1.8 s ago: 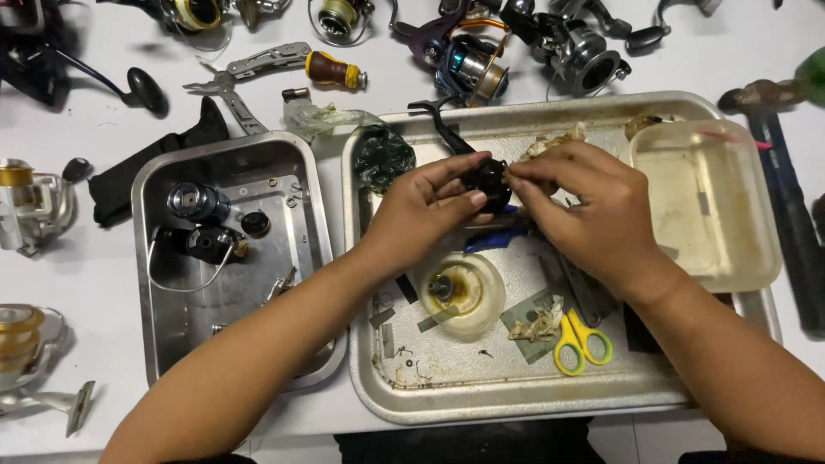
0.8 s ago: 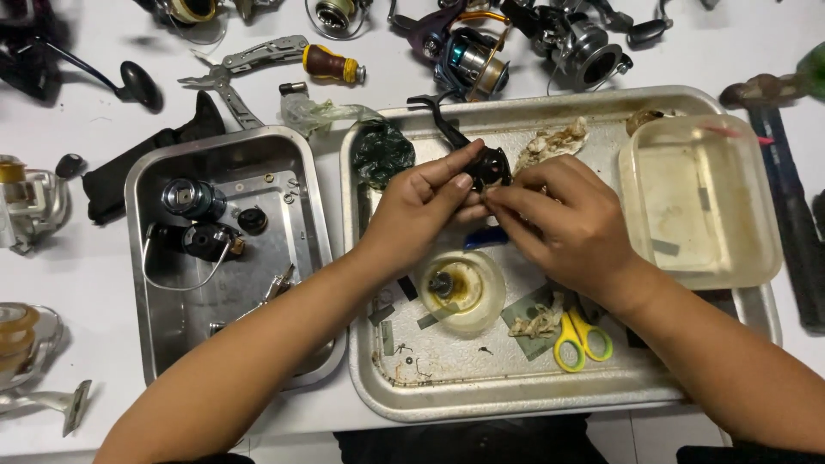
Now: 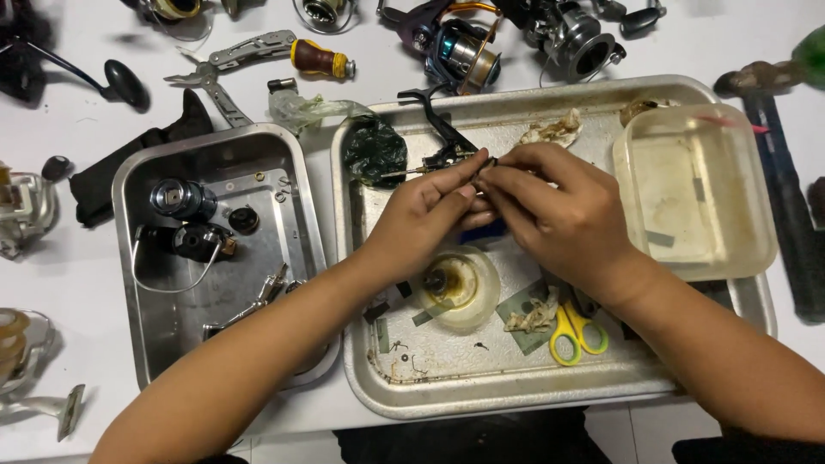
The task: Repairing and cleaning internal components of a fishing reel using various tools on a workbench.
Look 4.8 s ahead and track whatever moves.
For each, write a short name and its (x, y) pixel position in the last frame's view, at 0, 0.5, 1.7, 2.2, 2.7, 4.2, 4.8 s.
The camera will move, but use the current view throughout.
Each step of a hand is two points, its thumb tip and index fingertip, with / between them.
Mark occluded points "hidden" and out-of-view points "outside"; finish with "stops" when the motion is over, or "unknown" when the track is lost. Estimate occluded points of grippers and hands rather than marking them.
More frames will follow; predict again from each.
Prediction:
black reel side cover: (486, 170) (475, 173) (483, 200) (477, 186) (483, 189) (486, 190) (477, 186)
small brown tissue wad: hidden (479, 178) hidden (497, 169) (497, 166) hidden (505, 199)
left hand: (473, 195)/(488, 154) (465, 180)/(469, 148) (476, 200)/(480, 145) (469, 186)/(474, 136) (473, 191)/(482, 153) (477, 200)/(494, 159) (485, 204)/(480, 136)
right hand: (487, 178)/(489, 170) (490, 191)/(488, 180) (515, 176)/(487, 176) (513, 176)/(501, 169) (505, 177)/(498, 167) (508, 192)/(506, 178) (510, 195)/(500, 194)

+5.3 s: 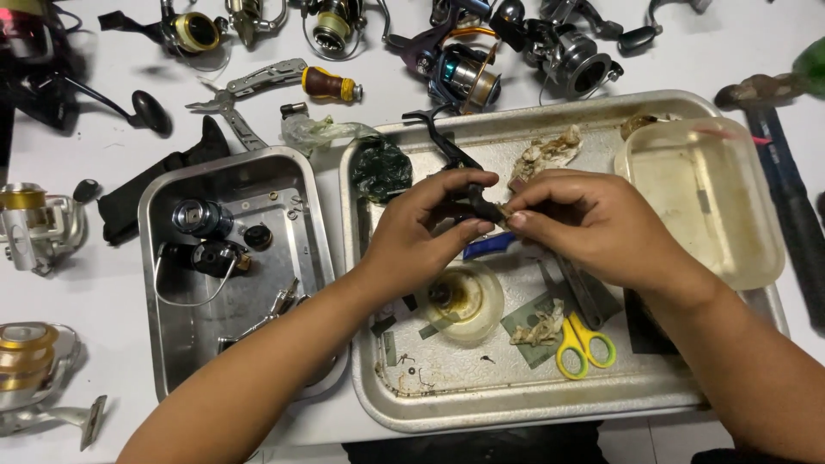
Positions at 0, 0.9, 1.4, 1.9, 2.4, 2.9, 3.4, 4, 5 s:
black reel side cover: (482, 206) (494, 228) (495, 216) (492, 216) (494, 210) (492, 206) (480, 209) (489, 219) (472, 201)
small brown tissue wad: (505, 215) (493, 213) (525, 227) (500, 200) (508, 195) (515, 191) (522, 187) (496, 197) (595, 175)
left hand: (489, 224)/(486, 174) (494, 246)/(498, 203) (495, 241)/(504, 196) (497, 247)/(503, 184) (498, 245)/(507, 188) (489, 231)/(501, 189) (461, 192)/(497, 174) (482, 214)/(501, 180) (460, 185)/(483, 162)
right hand: (512, 220)/(506, 215) (521, 220)/(497, 213) (540, 233)/(524, 223) (511, 219)/(500, 198) (521, 214)/(510, 200) (513, 202)/(502, 195) (540, 200)/(521, 168) (502, 201)/(501, 196) (595, 164)/(587, 134)

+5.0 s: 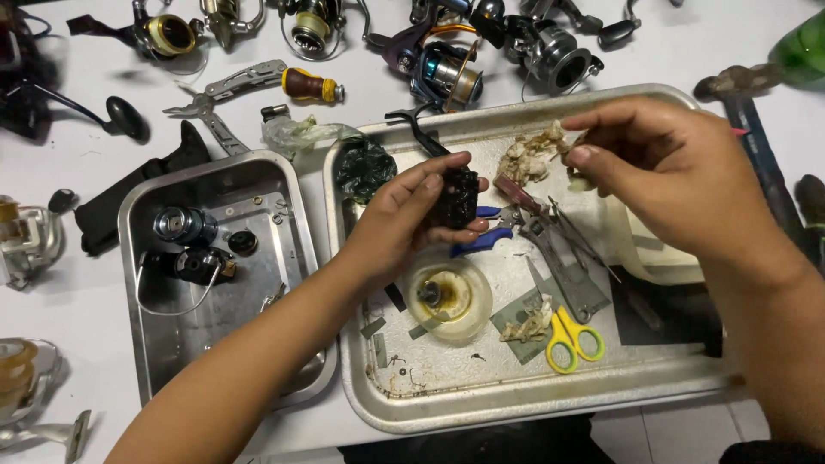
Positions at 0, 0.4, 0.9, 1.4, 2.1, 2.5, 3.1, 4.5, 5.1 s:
black reel side cover: (455, 198) (460, 205) (463, 198) (456, 182) (457, 185) stops
small brown tissue wad: (576, 169) (560, 185) (574, 170) (537, 188) (519, 162) (509, 147) (511, 169) (476, 187) hidden
left hand: (443, 182)/(465, 159) (455, 206)/(472, 165) (449, 195)/(469, 160) (436, 180)/(455, 149) (442, 177)/(464, 150) (450, 180)/(469, 152) (452, 185)/(470, 157) (454, 190)/(460, 155) (447, 194)/(461, 158)
right hand: (576, 158)/(568, 129) (565, 202)/(547, 161) (582, 165)/(565, 161) (554, 181)/(522, 171) (474, 178)/(461, 163) (515, 142)/(502, 129) (517, 170)/(499, 154) (486, 187)/(478, 178) (530, 167)/(502, 148)

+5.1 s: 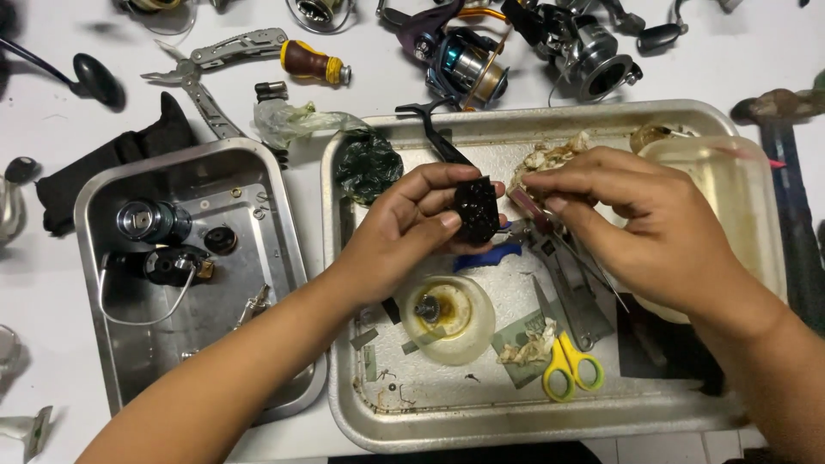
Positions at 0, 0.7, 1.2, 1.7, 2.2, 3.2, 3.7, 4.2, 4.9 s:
black reel side cover: (476, 210) (470, 206) (465, 199) (457, 197) (461, 201) (463, 203) (461, 202) (467, 211) (467, 197)
twisted soiled tissue scrap: (528, 348) (528, 348) (530, 350) (557, 235) (569, 214) (521, 297) stops
large stained white tissue: (550, 157) (550, 157) (550, 157) (550, 157) (550, 157) (550, 157) (563, 178) (478, 197) (499, 208)
left hand: (457, 221)/(476, 180) (454, 212)/(465, 172) (447, 208)/(461, 167) (437, 194)/(459, 157) (441, 199)/(465, 162) (444, 203)/(465, 167) (439, 195)/(467, 160) (459, 217)/(479, 173) (455, 214)/(468, 164)
right hand: (554, 203)/(525, 177) (534, 337)/(515, 311) (547, 355)/(537, 337) (580, 244)/(579, 237) (588, 227)/(587, 225) (632, 194)/(629, 177) (584, 181)/(579, 178) (489, 212)/(477, 197) (499, 187)/(497, 180)

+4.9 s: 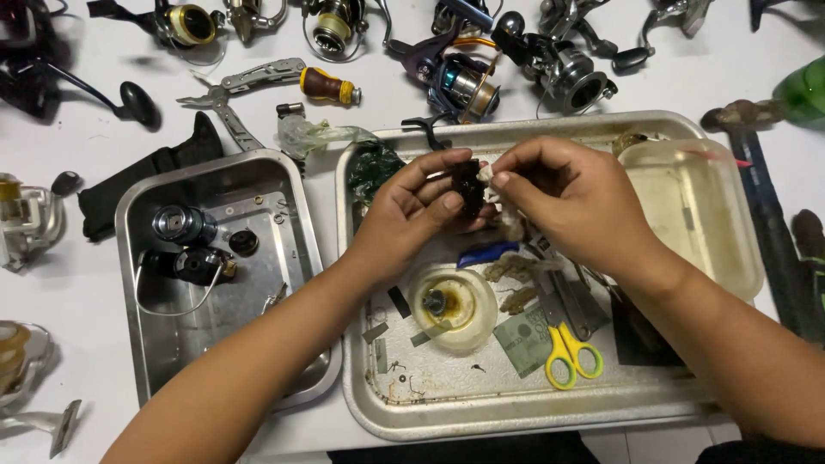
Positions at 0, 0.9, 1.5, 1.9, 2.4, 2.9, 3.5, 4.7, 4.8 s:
black reel side cover: (468, 188) (474, 201) (469, 193) (474, 189) (474, 189) (484, 200) stops
large stained white tissue: (496, 200) (486, 239) (501, 228) (493, 207) (486, 224) (501, 243) (519, 191) (499, 188) (497, 186)
left hand: (458, 202)/(467, 161) (480, 220)/(479, 176) (458, 208)/(471, 165) (464, 211)/(466, 170) (467, 211)/(468, 170) (471, 219)/(478, 177) (480, 232)/(474, 166) (478, 223)/(459, 147) (478, 226)/(458, 151)
right hand: (495, 178)/(493, 174) (493, 208)/(486, 209) (515, 206)/(508, 195) (486, 222)/(484, 214) (490, 220)/(483, 204) (503, 220)/(494, 211) (493, 228)/(485, 215) (510, 200)/(504, 182) (504, 207)/(491, 190)

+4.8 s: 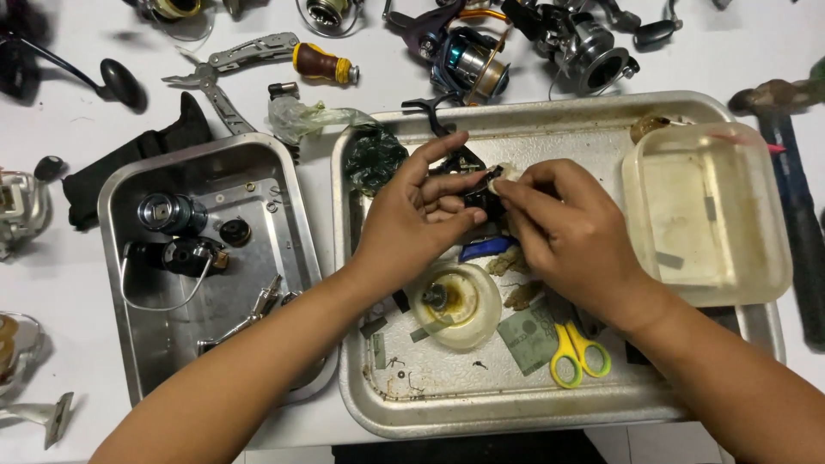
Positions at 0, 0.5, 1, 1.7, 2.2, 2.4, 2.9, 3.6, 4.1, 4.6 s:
black reel side cover: (483, 195) (484, 203) (476, 202) (497, 182) (491, 180) (488, 179) (488, 211) (479, 191) (485, 189) (484, 186)
large stained white tissue: (504, 177) (498, 176) (489, 180) (480, 175) (471, 173) (476, 171) (473, 168) (487, 180) (555, 153) (505, 219)
left hand: (482, 219)/(462, 137) (480, 221)/(470, 150) (474, 215)/(459, 135) (461, 196)/(457, 131) (460, 195)/(447, 128) (461, 194)/(440, 124) (480, 219)/(468, 146) (462, 193)/(439, 130) (458, 192)/(454, 135) (466, 197)/(480, 164)
right hand: (511, 199)/(497, 181) (507, 206)/(492, 182) (486, 213)/(474, 190) (481, 217)/(479, 207) (490, 212)/(471, 202) (492, 207)/(493, 207) (507, 196)/(496, 181) (506, 206)/(497, 206) (605, 143)/(609, 133) (494, 225)/(497, 186)

